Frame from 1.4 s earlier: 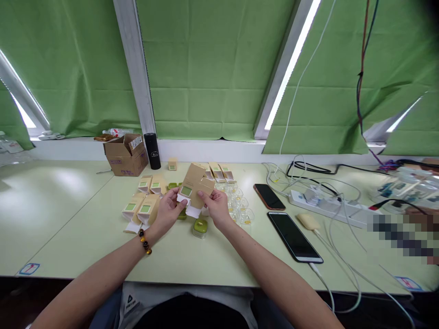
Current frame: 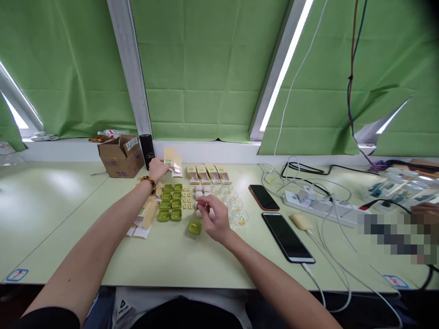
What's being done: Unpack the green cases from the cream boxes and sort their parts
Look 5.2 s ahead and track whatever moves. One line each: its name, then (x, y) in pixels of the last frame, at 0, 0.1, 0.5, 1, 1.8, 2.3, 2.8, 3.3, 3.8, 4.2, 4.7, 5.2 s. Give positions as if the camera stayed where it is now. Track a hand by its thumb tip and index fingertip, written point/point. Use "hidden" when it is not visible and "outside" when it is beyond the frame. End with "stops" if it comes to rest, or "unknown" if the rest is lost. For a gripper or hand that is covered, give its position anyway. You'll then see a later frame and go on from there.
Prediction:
flattened cream box with green label: (173, 162) (174, 163) (180, 170) stops
green case with white insert: (195, 228) (195, 228) (195, 228) (195, 228) (195, 228) (188, 202) (187, 203) (188, 204) (185, 205) (174, 197) stops
clear plastic case cover: (193, 235) (193, 235) (193, 235) (193, 235) (195, 234) (191, 208) (190, 211) (193, 206) (190, 207) (193, 206) (211, 207) (246, 234)
left hand: (171, 166)/(169, 166) (173, 167)/(170, 167) (181, 171)/(177, 172) unknown
right hand: (201, 205)/(195, 202) (200, 207)/(194, 204) (194, 216)/(186, 213) (199, 211)/(191, 207) (214, 191)/(213, 188) (200, 198)/(198, 196) (195, 206)/(192, 199) (187, 214)/(195, 197) (184, 215)/(195, 196) (191, 214)/(200, 195) (214, 214)/(215, 207) (255, 239)/(253, 240)

